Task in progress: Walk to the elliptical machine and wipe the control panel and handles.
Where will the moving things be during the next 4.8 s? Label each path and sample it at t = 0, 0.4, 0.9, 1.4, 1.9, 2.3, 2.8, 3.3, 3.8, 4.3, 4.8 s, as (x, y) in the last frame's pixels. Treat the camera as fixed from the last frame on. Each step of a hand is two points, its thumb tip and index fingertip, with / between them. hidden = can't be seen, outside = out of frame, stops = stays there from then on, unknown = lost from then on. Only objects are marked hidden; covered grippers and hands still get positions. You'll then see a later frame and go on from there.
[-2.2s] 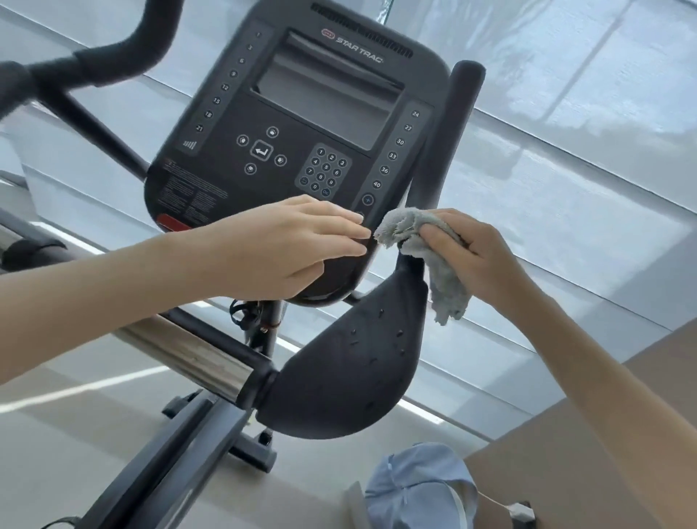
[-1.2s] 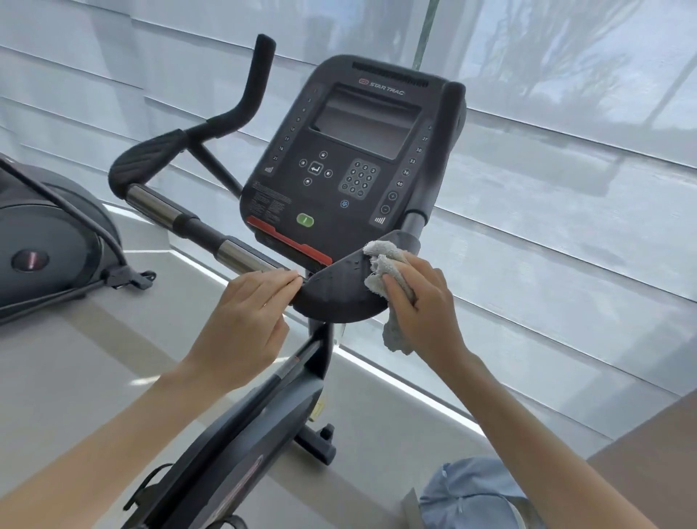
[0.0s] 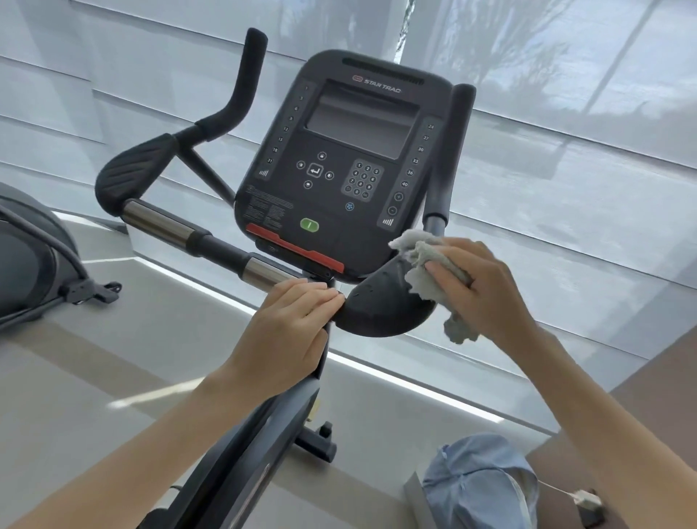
gray cleaning cloth: (429, 275) (413, 257) (404, 312) (405, 284) (445, 264) (425, 296) (403, 289) (408, 251) (357, 286) (397, 267) (432, 255)
left hand: (324, 316)/(335, 300) (316, 326)/(335, 301) (312, 321)/(334, 300) (316, 321)/(334, 300) (323, 322)/(333, 300) (322, 326)/(332, 299) (315, 325)/(333, 297) (311, 331)/(331, 303) (306, 335)/(326, 305) (312, 340)/(332, 310) (315, 340)/(331, 310)
right hand: (430, 260)/(415, 250) (411, 250)/(400, 244) (407, 302)/(388, 287) (405, 283)/(394, 272) (453, 246)/(441, 236) (433, 284)/(422, 271) (406, 274)/(392, 263) (400, 235)/(415, 254) (357, 294)/(349, 287) (394, 262)/(387, 257) (433, 234)/(425, 230)

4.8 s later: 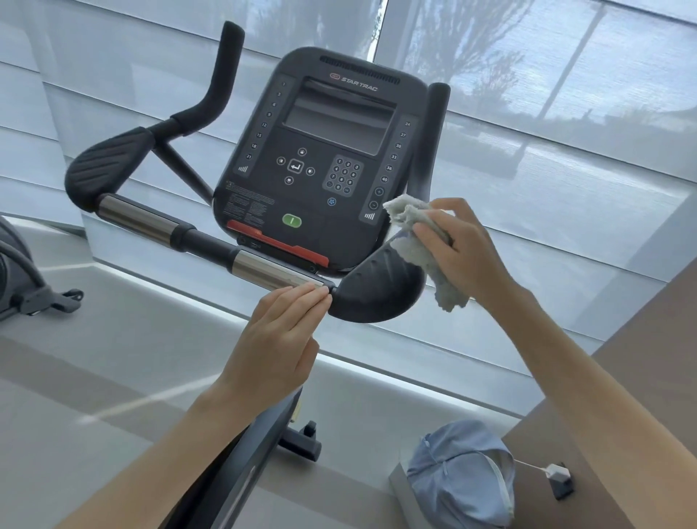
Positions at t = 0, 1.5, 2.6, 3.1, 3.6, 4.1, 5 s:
gray cleaning cloth: (418, 242) (419, 266) (374, 274) (374, 315) (383, 264) (396, 278) (292, 271)
left hand: (310, 327)/(323, 299) (309, 331)/(323, 299) (286, 322)/(302, 286) (296, 321)/(313, 288) (307, 333)/(319, 297) (233, 316)/(239, 265) (186, 269)/(211, 248)
right hand: (419, 222)/(410, 219) (428, 259)/(418, 248) (375, 278)/(370, 260) (386, 317)/(369, 300) (378, 265)/(371, 255) (397, 266)/(378, 237) (248, 246)/(242, 251)

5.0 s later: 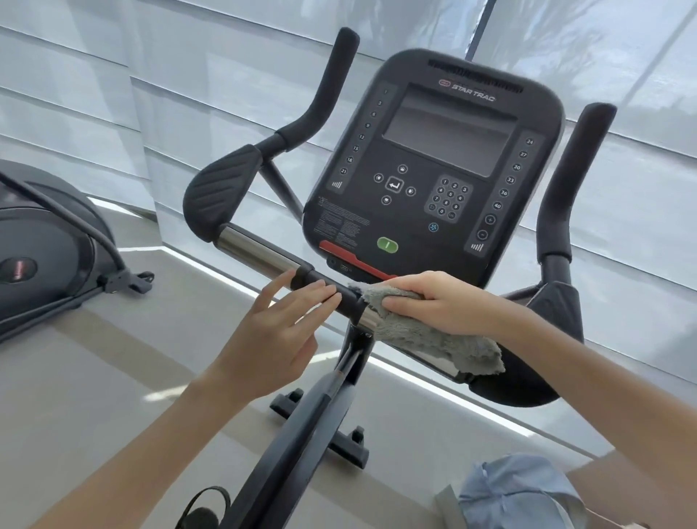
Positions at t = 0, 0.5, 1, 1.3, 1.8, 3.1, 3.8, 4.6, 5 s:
gray cleaning cloth: (427, 333) (462, 357) (387, 337) (381, 331) (403, 345) (375, 326) (377, 334) (411, 345) (416, 337)
right hand: (379, 300)/(366, 300) (435, 334)/(428, 333) (401, 355)/(379, 335) (394, 349)/(374, 334) (418, 366)/(404, 358) (377, 348)/(370, 337) (393, 360)/(364, 323) (381, 339)/(375, 299) (418, 370)/(406, 307)

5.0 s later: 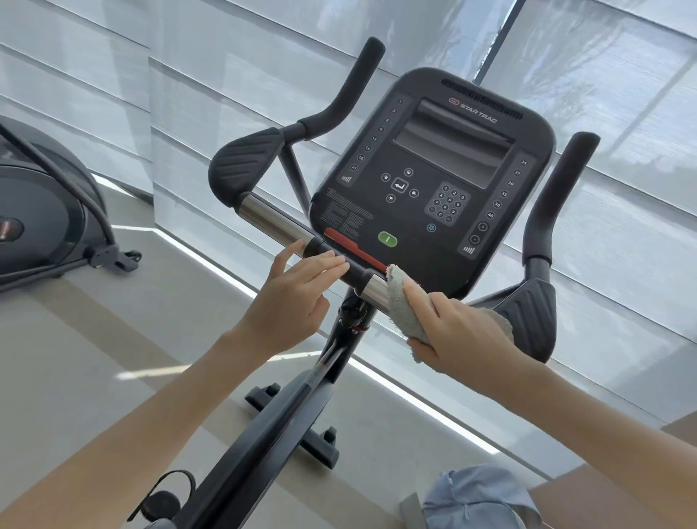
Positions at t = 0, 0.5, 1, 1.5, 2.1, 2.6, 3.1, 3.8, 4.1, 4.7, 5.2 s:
gray cleaning cloth: (412, 311) (378, 300) (413, 317) (407, 313) (365, 292) (404, 311) (369, 298) (407, 309) (379, 286) (331, 276) (387, 311)
left hand: (322, 290)/(341, 267) (324, 290)/(341, 266) (320, 291)/(341, 266) (324, 291)/(342, 266) (323, 290)/(340, 266) (321, 291)/(341, 266) (322, 289)/(342, 264) (320, 294)/(339, 266) (318, 295)/(339, 266) (278, 288)/(295, 256) (308, 310)/(328, 266)
right hand: (411, 340)/(406, 283) (354, 292)/(372, 275) (374, 282)/(377, 294) (412, 342)/(394, 273) (344, 284)/(348, 253) (408, 329)/(393, 277) (357, 307)/(359, 252) (406, 337)/(410, 285) (382, 314)/(377, 262) (313, 252)/(335, 250) (369, 302)/(377, 275)

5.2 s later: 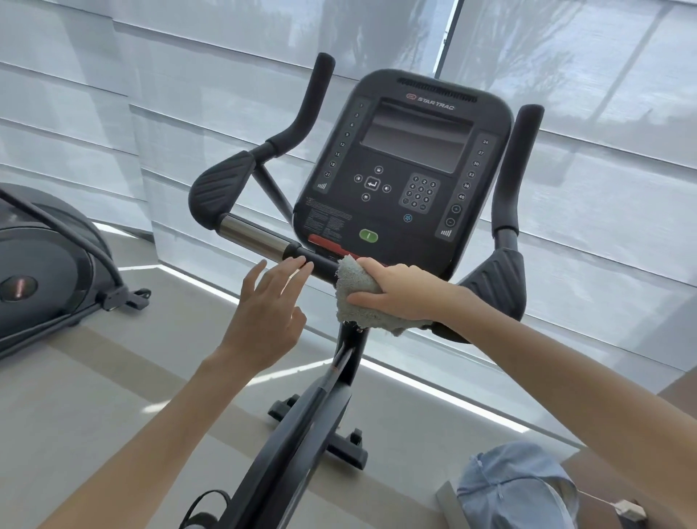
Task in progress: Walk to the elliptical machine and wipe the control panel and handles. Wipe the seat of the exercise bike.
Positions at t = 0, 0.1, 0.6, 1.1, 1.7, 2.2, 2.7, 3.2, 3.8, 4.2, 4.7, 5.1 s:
gray cleaning cloth: (366, 300) (371, 300) (399, 307) (374, 392) outside outside outside outside outside outside outside outside
left hand: (292, 311)/(305, 268) (298, 316)/(310, 270) (306, 315)/(310, 272) (254, 447)/(244, 389) outside unknown
right hand: (346, 295)/(353, 270) (358, 303)/(357, 262) (409, 324)/(396, 318) (372, 410)/(360, 376) outside outside outside outside outside outside outside outside

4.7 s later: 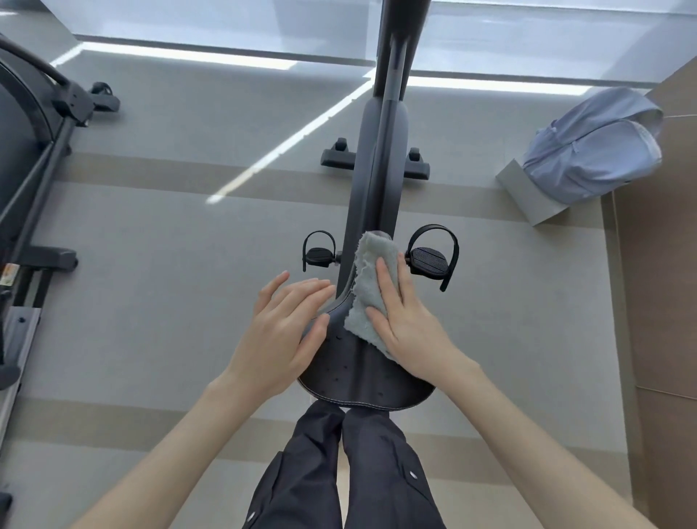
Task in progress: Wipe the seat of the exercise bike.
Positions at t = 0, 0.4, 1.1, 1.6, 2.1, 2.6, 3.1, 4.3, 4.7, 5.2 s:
gray cleaning cloth: (374, 290) (373, 289) (387, 304) (376, 302) (375, 280) (376, 302) (388, 301) (387, 305) (401, 341) (378, 266)
left hand: (322, 310)/(329, 289) (329, 323)/(334, 305) (339, 344)/(335, 320) (332, 348)/(336, 321) (353, 377)/(354, 347) (354, 382)/(353, 349) (351, 386)/(349, 353) (356, 385)/(350, 355) (349, 382)/(350, 354) (347, 381)/(350, 356)
right hand: (367, 305)/(383, 257) (366, 294)/(371, 249) (385, 304)/(398, 262) (364, 304)/(367, 259) (367, 285)/(367, 246) (366, 307)/(368, 264) (384, 305)/(389, 259) (383, 296)/(398, 253) (391, 343)/(395, 296) (374, 251)/(378, 226)

